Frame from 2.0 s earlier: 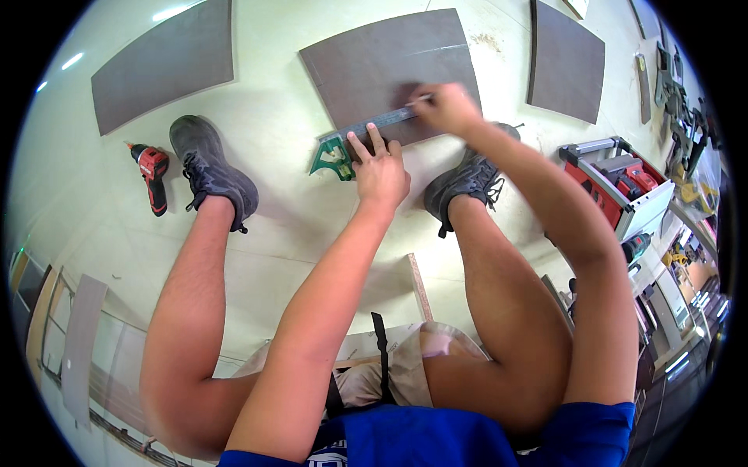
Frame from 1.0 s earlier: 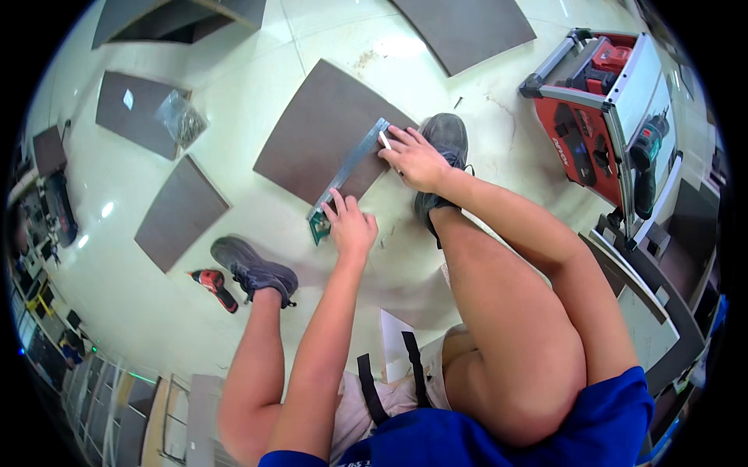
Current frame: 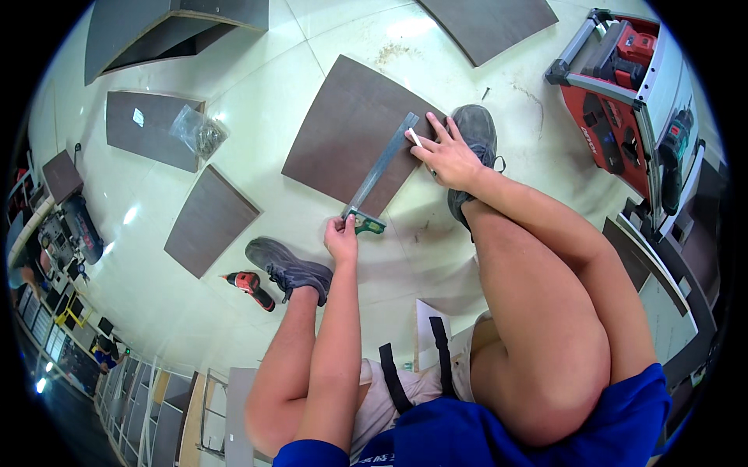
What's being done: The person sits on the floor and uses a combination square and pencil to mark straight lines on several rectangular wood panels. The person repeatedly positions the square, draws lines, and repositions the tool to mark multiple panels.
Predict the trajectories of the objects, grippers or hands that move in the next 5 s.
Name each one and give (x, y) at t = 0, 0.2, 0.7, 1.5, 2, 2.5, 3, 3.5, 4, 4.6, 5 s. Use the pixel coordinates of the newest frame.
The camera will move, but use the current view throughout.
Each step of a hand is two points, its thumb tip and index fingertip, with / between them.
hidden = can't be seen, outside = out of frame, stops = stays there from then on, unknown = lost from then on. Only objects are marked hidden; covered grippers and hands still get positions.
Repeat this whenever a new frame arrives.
white pencil: (421, 149) (423, 148) (423, 145) (382, 141) (346, 187) (350, 187) (380, 130) (490, 43) (436, 121) (397, 121) (376, 141)
left hand: (352, 215)/(346, 221) (351, 212)/(343, 219) (390, 190)/(386, 158) (399, 179)/(400, 152) (409, 159)/(396, 140) (406, 168)/(396, 147) (402, 173)/(402, 146) (398, 179)/(401, 149) (393, 183)/(394, 151) (397, 180)/(396, 148) (405, 173)/(404, 146)
right hand: (434, 164)/(416, 150) (435, 163)/(418, 150) (435, 162)/(419, 148) (377, 145)/(380, 140) (342, 192)/(346, 185) (346, 192)/(351, 185) (374, 134)/(383, 125) (480, 44)/(486, 43) (439, 135)/(423, 125) (394, 127)/(396, 124) (373, 145)/(382, 141)

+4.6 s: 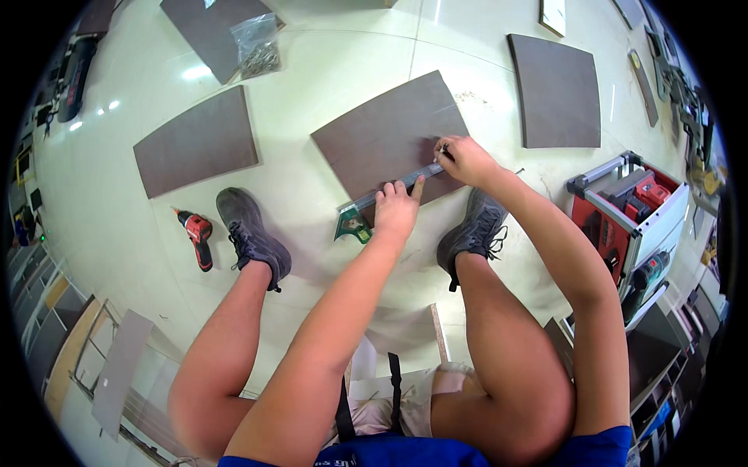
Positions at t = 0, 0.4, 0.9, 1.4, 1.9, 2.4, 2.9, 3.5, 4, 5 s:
green combination square with steel ruler: (376, 195) (382, 195) (390, 193) (382, 194) (388, 189) (382, 192) (432, 109) (438, 150) (447, 173) (438, 175)
white pencil: (442, 153) (411, 159) (349, 182) (464, 166) (443, 178) (452, 170) (493, 183) (528, 157) (498, 127) (486, 134)
left hand: (404, 204)/(418, 176) (415, 201)/(426, 178) (427, 203)/(431, 179) (410, 203)/(422, 177) (336, 211)/(320, 195) (327, 225)/(321, 219) (459, 174)/(451, 161) (418, 171)/(418, 162) (384, 193)/(389, 196) (369, 209)/(343, 211)
right hand: (437, 156)/(439, 155) (407, 161)/(415, 162) (340, 195)/(349, 193) (466, 187)/(450, 175) (448, 199)/(440, 189) (453, 195)/(450, 181) (478, 175)/(477, 161) (517, 167)/(516, 153) (496, 130)/(486, 115) (477, 164)/(474, 136)

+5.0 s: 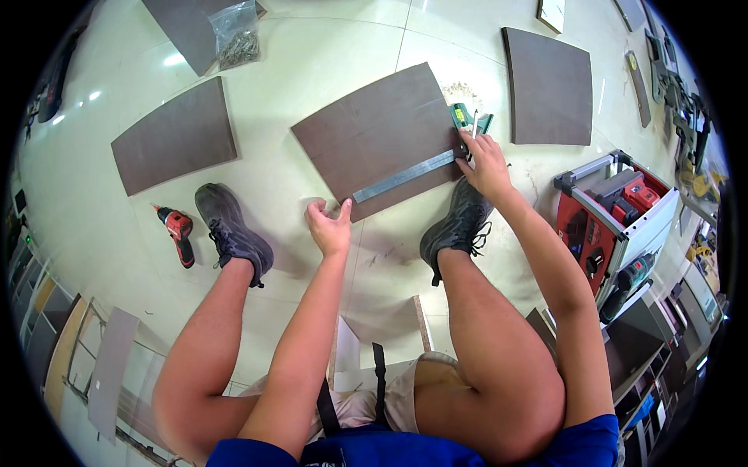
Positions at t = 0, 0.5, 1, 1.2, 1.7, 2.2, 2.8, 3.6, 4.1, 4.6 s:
green combination square with steel ruler: (423, 168) (428, 159) (425, 158) (425, 157) (425, 156) (423, 154) stops
white pencil: (475, 128) (472, 122) (471, 121) (471, 119) (469, 118) (464, 116) (461, 110) (452, 118) stops
left hand: (352, 201)/(325, 203) (361, 193)/(332, 191) (358, 191)/(330, 190) (359, 191)/(331, 189) (359, 191)/(331, 190) (363, 191)/(329, 188) (366, 194)/(328, 189) (362, 186)/(327, 188) stops
right hand: (464, 158)/(463, 130) (463, 152)/(460, 124) (463, 150)/(459, 124) (463, 150)/(459, 123) (460, 149)/(456, 122) (458, 145)/(454, 119) (457, 139)/(452, 118) (461, 141)/(458, 128) (459, 143)/(458, 125) (458, 144)/(455, 122)

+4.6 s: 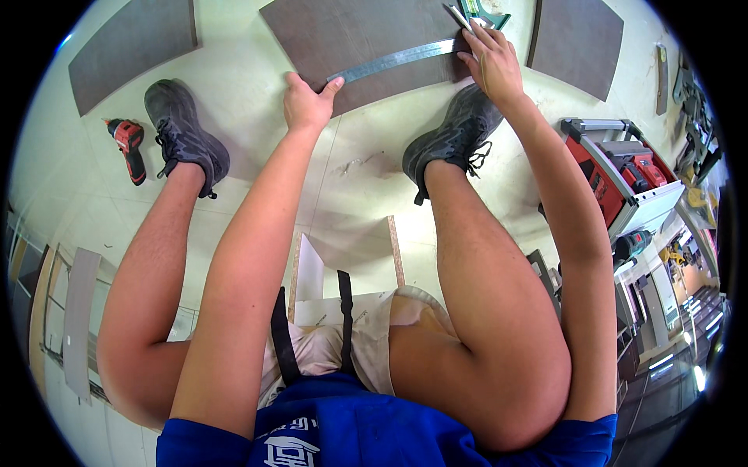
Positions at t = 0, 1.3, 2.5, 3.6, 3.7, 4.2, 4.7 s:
white pencil: (462, 21) (463, 18) (361, 63) (471, 29) (477, 28) (415, 50) (415, 45)
right hand: (464, 53)/(465, 29) (465, 52)/(466, 28) (363, 63)/(355, 60) (466, 27)/(475, 33) (467, 28)/(478, 35) (413, 47)/(424, 48) (413, 45)/(424, 46)

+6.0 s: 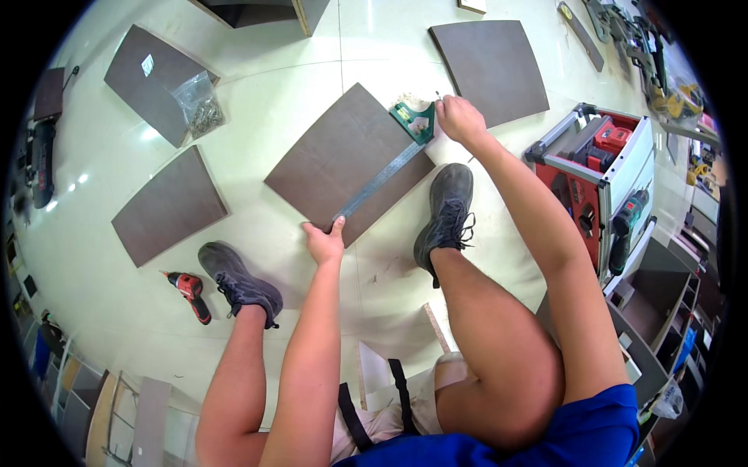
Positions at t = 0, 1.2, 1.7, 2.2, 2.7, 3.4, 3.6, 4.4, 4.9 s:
green combination square with steel ruler: (397, 162) (384, 171) (345, 182) (323, 192) (284, 255) (313, 268) (316, 261) (320, 257) (317, 255)
white pencil: (439, 99) (403, 154) (441, 139) (464, 151) (448, 160) (426, 192) (425, 197) (418, 194) (417, 193)
brown rectangular wood panel: (349, 165) (349, 165) (349, 165) (349, 165) (348, 166) (333, 190) stops
left hand: (343, 218)/(314, 225) (334, 250)/(324, 242) (350, 218)/(330, 207) (326, 224)/(313, 220) (313, 254)/(314, 259) (333, 260)/(335, 263) (334, 251)/(338, 254) (341, 246)/(341, 247) (343, 242)/(340, 243)
right hand: (436, 103)/(443, 107) (396, 153)/(391, 167) (449, 122)/(437, 135) (474, 142)/(460, 146) (438, 153)/(432, 147) (415, 195)/(413, 194) (415, 202)/(412, 197) stops

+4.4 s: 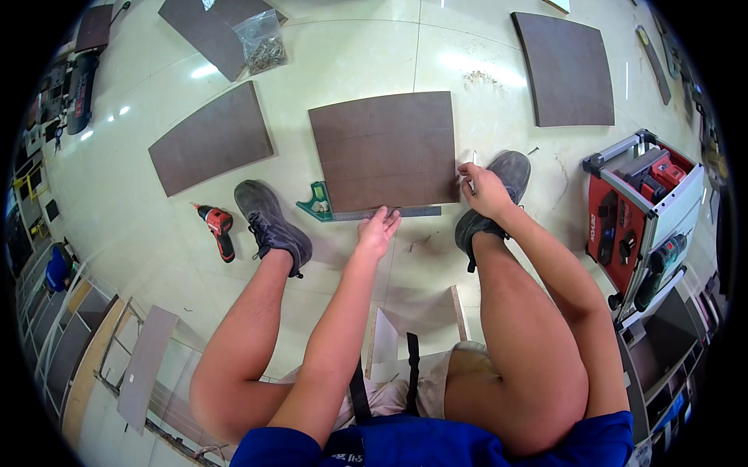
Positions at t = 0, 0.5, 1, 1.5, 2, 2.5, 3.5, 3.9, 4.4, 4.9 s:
green combination square with steel ruler: (360, 215) (357, 211) (360, 207) (359, 204) (365, 203) (365, 203) stops
white pencil: (473, 173) (473, 172) (471, 173) (438, 199) (438, 201) (439, 200) (448, 200) (449, 198) (449, 197) hidden
left hand: (384, 208)/(383, 209) (387, 204)/(383, 205) (395, 200)/(392, 202) (394, 203)/(389, 207) (338, 202)/(324, 204) (339, 204)/(319, 201) (344, 205)/(329, 205) stops
right hand: (466, 183)/(463, 169) (466, 185)/(462, 172) (463, 187)/(460, 167) (445, 211)/(433, 201) (450, 218)/(434, 202) (452, 219)/(436, 204) (463, 221)/(441, 202) stops

